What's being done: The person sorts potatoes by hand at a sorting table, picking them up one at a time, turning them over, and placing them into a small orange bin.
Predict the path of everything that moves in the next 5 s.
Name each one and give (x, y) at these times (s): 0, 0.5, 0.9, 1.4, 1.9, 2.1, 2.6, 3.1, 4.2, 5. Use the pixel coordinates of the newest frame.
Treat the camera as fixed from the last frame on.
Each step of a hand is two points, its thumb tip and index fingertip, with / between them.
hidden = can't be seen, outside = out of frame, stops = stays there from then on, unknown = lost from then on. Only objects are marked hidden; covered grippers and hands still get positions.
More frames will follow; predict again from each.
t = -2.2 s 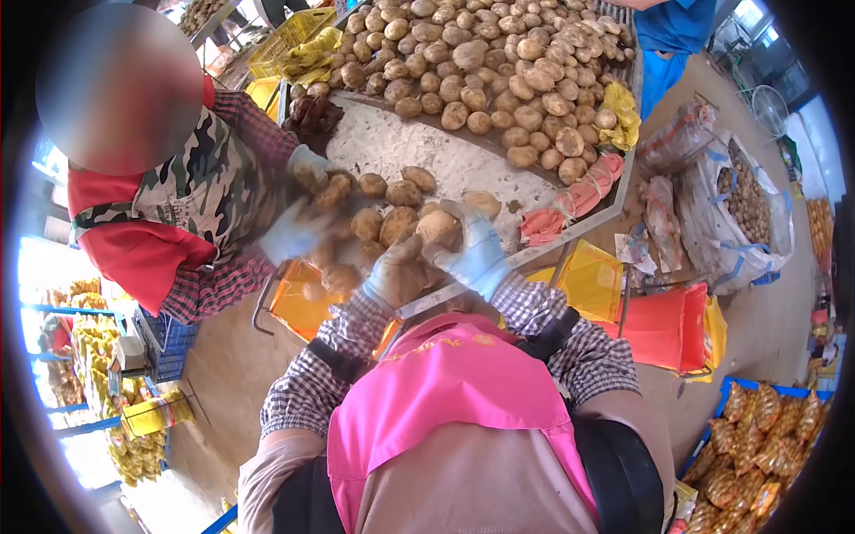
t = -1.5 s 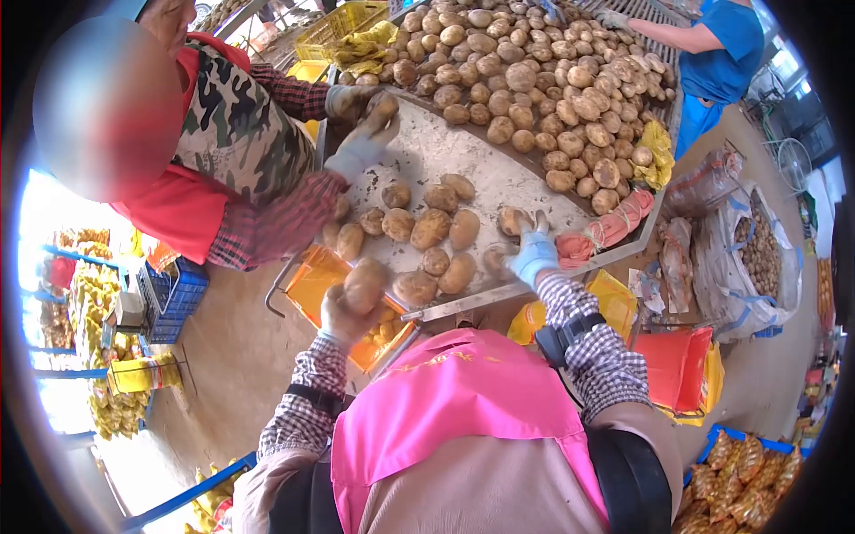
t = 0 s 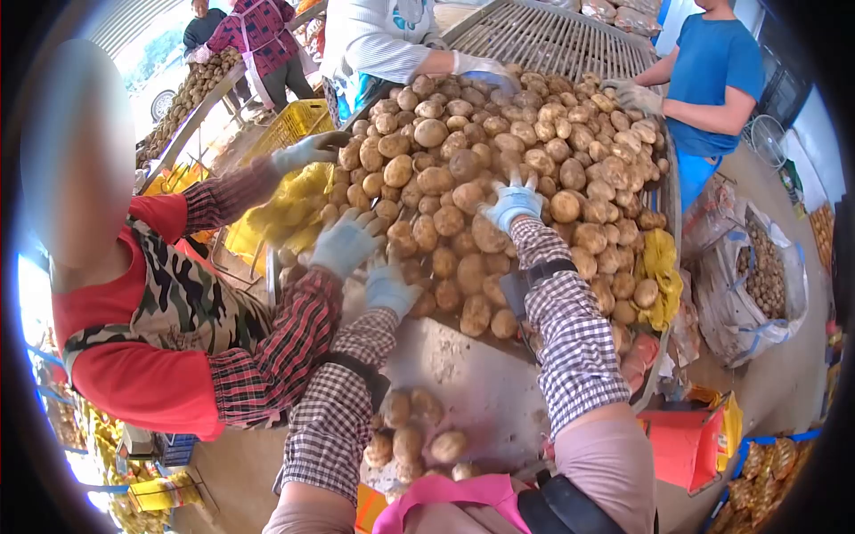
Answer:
large brown potato: hidden hidden (479, 351) (479, 351) (429, 428) (426, 440) (428, 462) (424, 492) (671, 446) hidden
left hand: (422, 286)/(392, 241) (417, 351)/(415, 315) (397, 450)/(385, 422) (357, 508)/(338, 495) (376, 490)/(358, 473) (377, 480)/(359, 461) (389, 452)/(362, 422) (429, 522)/(387, 493) (447, 489)/(431, 459) (399, 498)/(380, 475)
right hand: (478, 207)/(500, 181) (449, 300)/(463, 268) (451, 437)/(437, 411) (462, 500)/(455, 471) (413, 409)/(408, 387) (411, 424)/(403, 403) (440, 458)/(421, 439) (440, 486)/(424, 467) (684, 433)/(676, 430) (479, 439)/(485, 406)

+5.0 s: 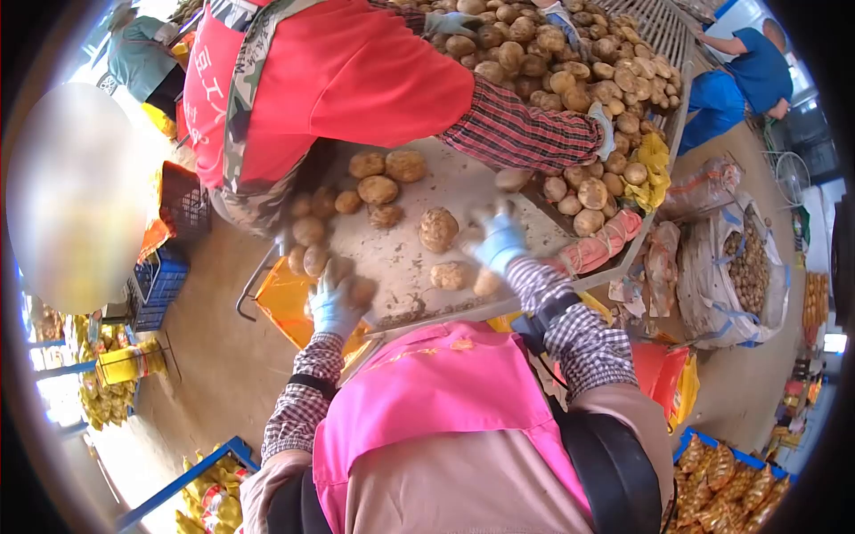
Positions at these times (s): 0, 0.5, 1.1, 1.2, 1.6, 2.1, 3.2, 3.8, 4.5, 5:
rough muddy potato: (438, 230) (336, 276) hidden hidden hidden hidden hidden hidden hidden hidden
oval brown potato: hidden hidden hidden hidden hidden hidden (410, 279) (404, 306) (649, 272) hidden
left hand: (368, 310)/(356, 277) (339, 307)/(323, 278) (331, 225)/(319, 202) (335, 216)/(325, 199) (340, 260)/(326, 235) (355, 243)/(344, 222) (405, 306)/(394, 266) (404, 300)/(405, 282) (346, 321)/(334, 298) (324, 321)/(316, 306)
right hand: (464, 244)/(476, 213) (428, 295)/(432, 245) (402, 192)/(419, 156) (392, 200)/(408, 162) (428, 100)/(445, 79) (492, 111)/(513, 90) (424, 254)/(409, 257) (416, 283)/(393, 295) (657, 257)/(647, 250) (379, 332)/(366, 308)

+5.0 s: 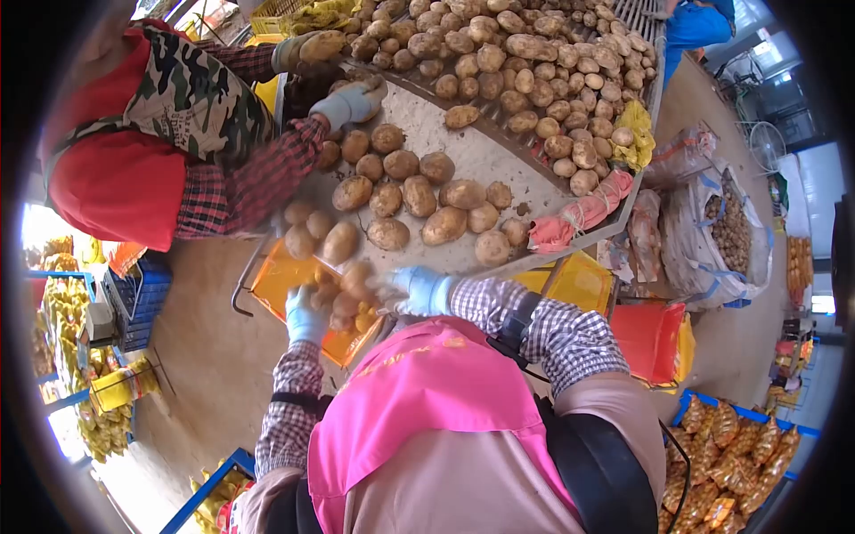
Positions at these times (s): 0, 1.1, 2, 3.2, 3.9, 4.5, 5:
long pale potato: hidden hidden hidden (439, 174) (377, 185) stops
smooth tan potato: hidden hidden hidden hidden (375, 212) (375, 335) (368, 337)
left hand: (329, 303)/(319, 288) (387, 112)/(378, 92) (349, 105)/(329, 89) (319, 318)/(316, 309) (298, 221)/(320, 225) (360, 315)/(389, 316) (367, 334)/(375, 327)
right hand: (395, 302)/(378, 279) (426, 122)/(417, 107) (369, 41)/(376, 27) (447, 213)/(447, 167) (385, 238)/(374, 213) (379, 361)/(349, 304) (436, 316)/(413, 303)

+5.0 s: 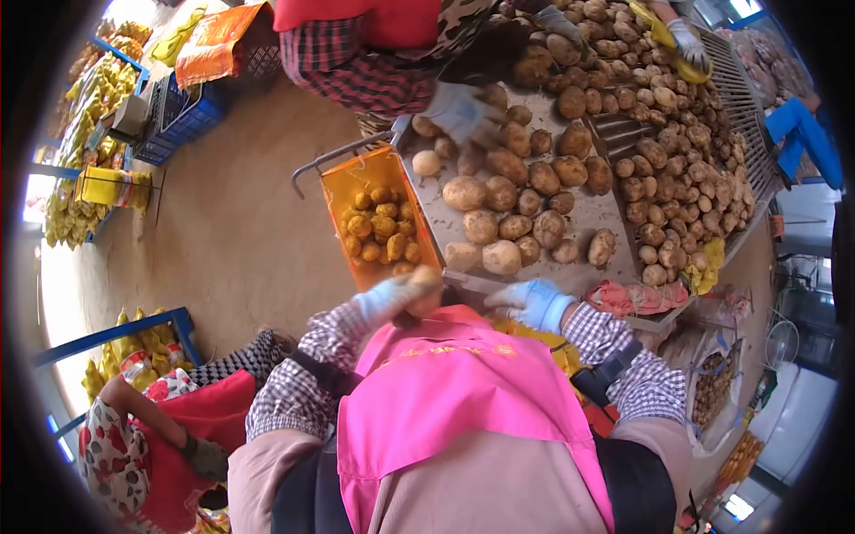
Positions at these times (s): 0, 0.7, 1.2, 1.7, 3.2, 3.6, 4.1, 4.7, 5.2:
small blemished potato: hidden hidden hidden hidden (597, 232) (610, 309) (570, 406) outside hidden
left hand: (429, 287)/(432, 284) (455, 197)/(447, 170) (450, 150)/(452, 129) (445, 165)/(433, 142) (557, 236)/(560, 199) (537, 272)/(562, 230) (526, 269)/(558, 220) (514, 264)/(537, 214) (495, 272)/(507, 247)
right hand: (500, 309)/(485, 284) (487, 180)/(484, 164) (573, 230)/(577, 217) (551, 163)/(550, 151) (595, 234)/(621, 223) (629, 294)/(616, 278) (587, 371)/(578, 358) outside (579, 299)/(595, 264)

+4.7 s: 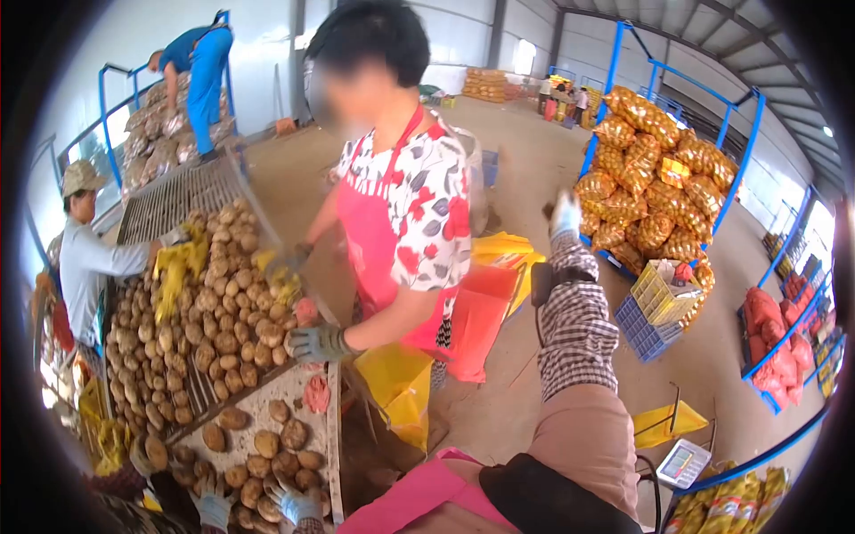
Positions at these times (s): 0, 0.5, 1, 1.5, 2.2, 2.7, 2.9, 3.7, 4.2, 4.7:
large yellowish potato: hidden hidden hidden hidden hidden hidden hidden (264, 439) (285, 440) (259, 454)
left hand: (317, 488)/(274, 476) (323, 509)/(302, 502) outside (268, 471)/(242, 462) (164, 402)/(147, 404) (197, 429)/(184, 426) (226, 458)/(214, 455) (288, 530)/(260, 517) (285, 503)/(278, 503) (253, 495)/(233, 497)
right hand: (564, 186)/(561, 186) (321, 437)/(291, 426) (234, 432)/(219, 421) (202, 363)/(193, 342) (162, 357)/(156, 340) (184, 401)/(175, 389) (207, 436)/(193, 429) (254, 420)/(255, 438) (277, 438)/(276, 441) (253, 440)/(245, 446)

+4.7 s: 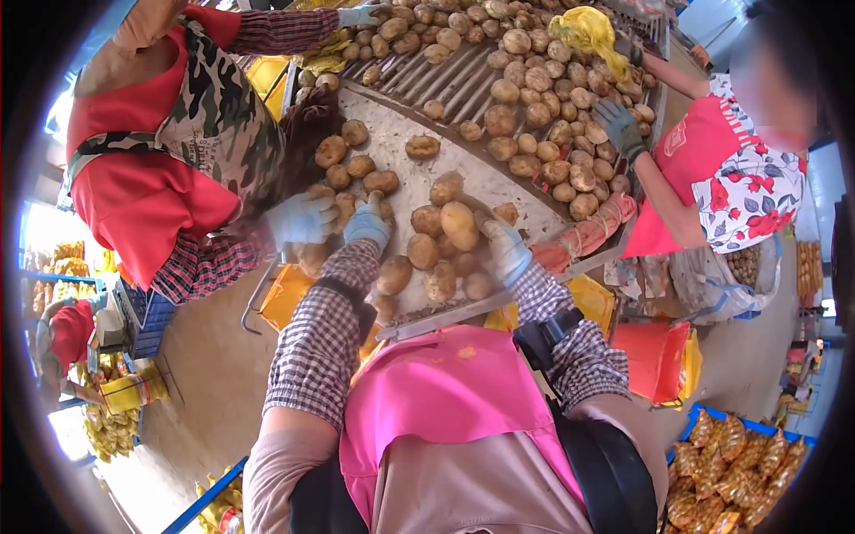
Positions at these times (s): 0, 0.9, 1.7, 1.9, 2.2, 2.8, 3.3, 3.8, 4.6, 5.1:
large yellowish potato: (460, 224) (448, 272) (641, 336) hidden hidden hidden hidden hidden hidden hidden
round brown potato: hidden hidden hidden hidden hidden (312, 257) (337, 250) (676, 315) hidden hidden
pale oval potato: hidden hidden hidden hidden hidden hidden hidden hidden (338, 238) (325, 285)
left hand: (391, 221)/(373, 198) (429, 268)/(446, 260) (453, 275)/(453, 273) (404, 262)/(397, 250) (378, 298)/(357, 265) (324, 268)/(304, 263) (356, 260)/(310, 232) (360, 281)/(347, 239) (317, 325)/(307, 324) (356, 359)/(345, 353)
right hand: (475, 213)/(458, 203) (449, 289)/(451, 248) (661, 330)/(655, 326) (724, 277)/(726, 270) (488, 275)/(475, 239) (342, 214)/(331, 186) (338, 255)/(335, 232) (681, 319)/(675, 313) (366, 252)/(349, 224) (364, 302)/(340, 276)

